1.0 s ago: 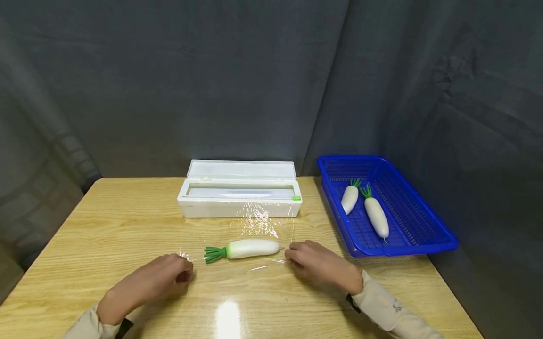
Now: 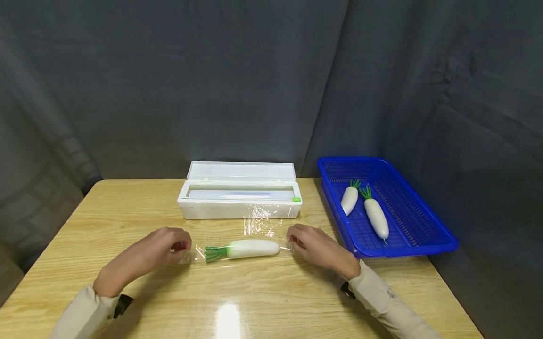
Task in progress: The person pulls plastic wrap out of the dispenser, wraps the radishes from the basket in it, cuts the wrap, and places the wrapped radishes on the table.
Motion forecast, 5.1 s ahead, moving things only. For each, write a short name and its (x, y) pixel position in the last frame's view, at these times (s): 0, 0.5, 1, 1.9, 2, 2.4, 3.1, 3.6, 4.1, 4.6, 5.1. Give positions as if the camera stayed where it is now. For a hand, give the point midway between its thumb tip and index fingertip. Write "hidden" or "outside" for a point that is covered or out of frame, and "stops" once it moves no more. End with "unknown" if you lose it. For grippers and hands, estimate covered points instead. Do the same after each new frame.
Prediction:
white radish with green leaves: (246, 249) (246, 249) (246, 249) (245, 250) (245, 250) (246, 245) (246, 240) (245, 236) stops
left hand: (186, 255) (188, 248) (191, 248) (223, 264) (222, 262) (228, 253) (225, 241) (223, 239) (218, 237) stops
right hand: (294, 245) (290, 245) (296, 244) (272, 257) (271, 256) (270, 251) (271, 242) (260, 241) (257, 233) (276, 234) (282, 238)

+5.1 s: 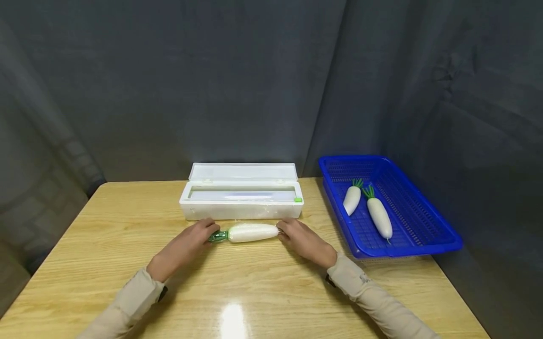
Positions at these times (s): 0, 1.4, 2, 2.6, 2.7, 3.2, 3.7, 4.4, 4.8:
sheet of clear plastic wrap: (245, 227) (250, 230) (235, 232) stops
left hand: (216, 240) (225, 245) (252, 219) (283, 211) (286, 209) (304, 202) (303, 201) (295, 202) (291, 203)
right hand: (283, 238) (298, 201) stops

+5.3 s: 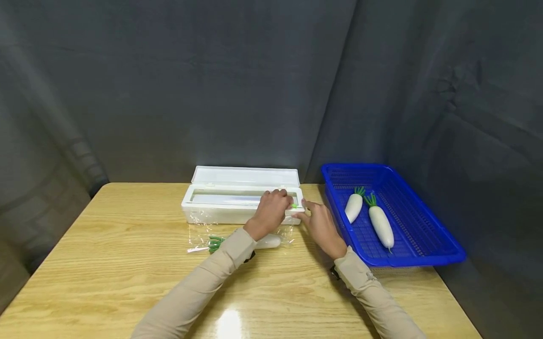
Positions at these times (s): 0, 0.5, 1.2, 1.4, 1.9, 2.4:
green slide cutter: (294, 205) (294, 205) (291, 205) (289, 205) (255, 203) (245, 204)
left hand: (294, 207) (294, 208) (292, 207) (291, 207) (257, 206) (246, 204)

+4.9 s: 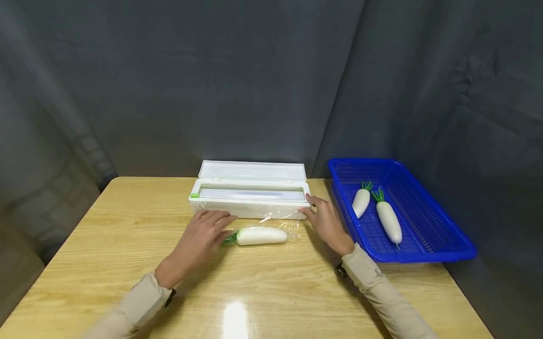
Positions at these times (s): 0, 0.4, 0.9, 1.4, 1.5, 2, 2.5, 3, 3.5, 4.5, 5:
white radish with green leaves: (255, 235) (255, 232) (254, 232) (255, 236) (255, 236) (254, 237) (255, 247) (255, 250) (254, 247) (256, 239) (256, 240)
sheet of clear plastic wrap: (252, 229) (255, 227) (255, 227) (256, 231) (256, 231) (256, 232) (255, 241) (256, 244) (255, 243) (256, 239) (256, 239)
left hand: (235, 227) (246, 238) (248, 236) (250, 239) (249, 239) (250, 240) (252, 249) (251, 256) (251, 251) (251, 241) (248, 244)
right hand: (306, 204) (300, 205) (271, 237) (273, 239) (274, 242) (274, 246) (270, 251) (271, 252) (269, 249) (270, 240) (273, 245)

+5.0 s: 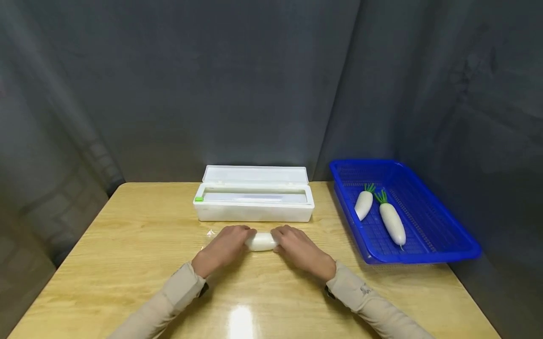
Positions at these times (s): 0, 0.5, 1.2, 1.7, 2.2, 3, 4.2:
left hand: (251, 246) (256, 244) (256, 245) (254, 240) (253, 238) (232, 243) (225, 239)
right hand: (276, 247) (280, 249) (282, 247) (284, 245) (293, 240) (296, 240) (279, 236)

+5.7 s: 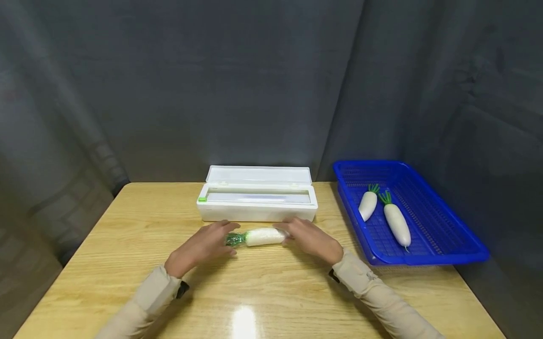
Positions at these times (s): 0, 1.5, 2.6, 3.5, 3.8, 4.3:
white radish with green leaves: (260, 237) (266, 233) (200, 217) (177, 204) (180, 208) (182, 211)
sheet of clear plastic wrap: (259, 237) (265, 233) (200, 217) (177, 205) (180, 209) (181, 212)
left hand: (239, 242) (264, 236) (200, 221) (176, 206) (179, 209) (180, 211)
right hand: (282, 238) (300, 211) (307, 209) stops

